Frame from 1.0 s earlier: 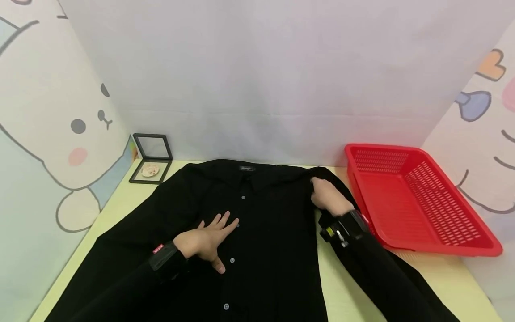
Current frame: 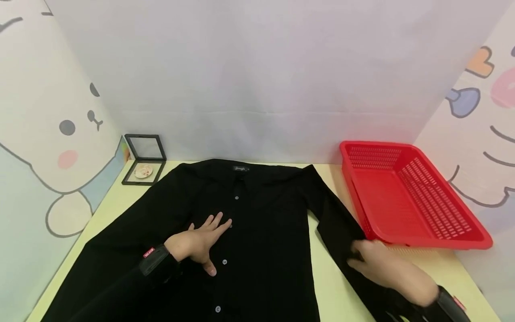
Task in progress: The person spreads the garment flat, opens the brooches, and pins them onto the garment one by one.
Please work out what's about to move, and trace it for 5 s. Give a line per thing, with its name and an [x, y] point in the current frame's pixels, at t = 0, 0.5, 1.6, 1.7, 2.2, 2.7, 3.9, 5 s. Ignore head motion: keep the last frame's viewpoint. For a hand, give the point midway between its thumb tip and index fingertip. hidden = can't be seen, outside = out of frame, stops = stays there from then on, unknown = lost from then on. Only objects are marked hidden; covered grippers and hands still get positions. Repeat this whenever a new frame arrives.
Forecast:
right hand: [344, 248] [318, 205] [299, 193] [290, 200] [295, 180] [289, 181] [291, 172] [279, 199]

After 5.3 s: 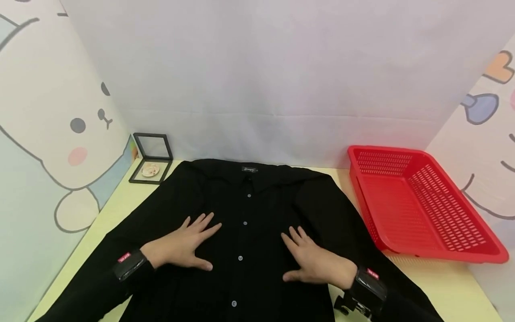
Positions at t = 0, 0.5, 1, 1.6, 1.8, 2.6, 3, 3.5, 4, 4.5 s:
left hand: [222, 243] [231, 252] [226, 224] [213, 198] [210, 192] [219, 196] [221, 197] [234, 168] [232, 171] [232, 172]
right hand: [286, 250] [299, 258] [298, 212] [297, 206] [298, 204] [292, 201] [291, 203] [282, 174] stops

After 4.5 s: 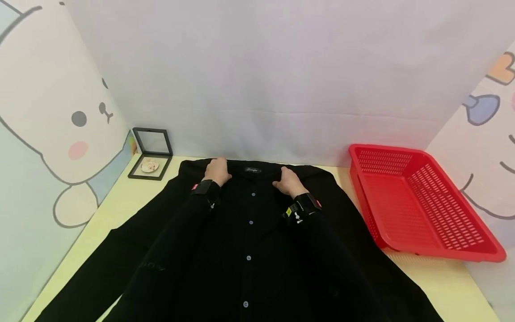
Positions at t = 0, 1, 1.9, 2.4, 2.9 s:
black button-up shirt: [249, 241] [249, 241] [250, 228] [250, 233] [250, 235]
left hand: [232, 169] [233, 171] [234, 149] [234, 161] [235, 167]
right hand: [279, 174] [281, 175] [286, 156] [284, 166] [286, 174]

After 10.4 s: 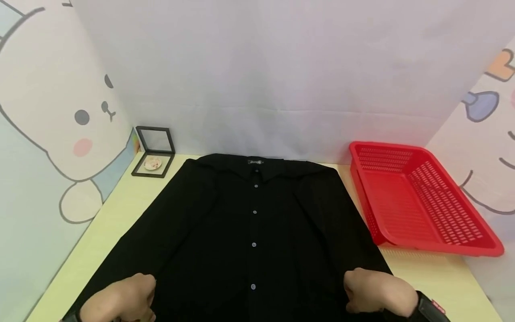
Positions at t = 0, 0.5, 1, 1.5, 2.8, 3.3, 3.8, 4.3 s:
left hand: [153, 313] [188, 259] [248, 181] [248, 166] [236, 149] [234, 164] [235, 177] [236, 223]

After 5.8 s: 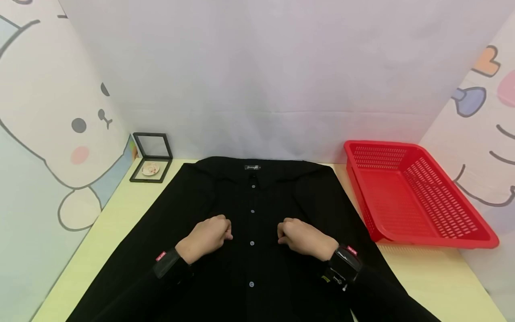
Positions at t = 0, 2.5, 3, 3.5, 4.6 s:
left hand: [233, 235] [200, 242] [222, 197] [227, 199] [204, 165]
right hand: [284, 240] [306, 243] [300, 199] [295, 198] [313, 170]

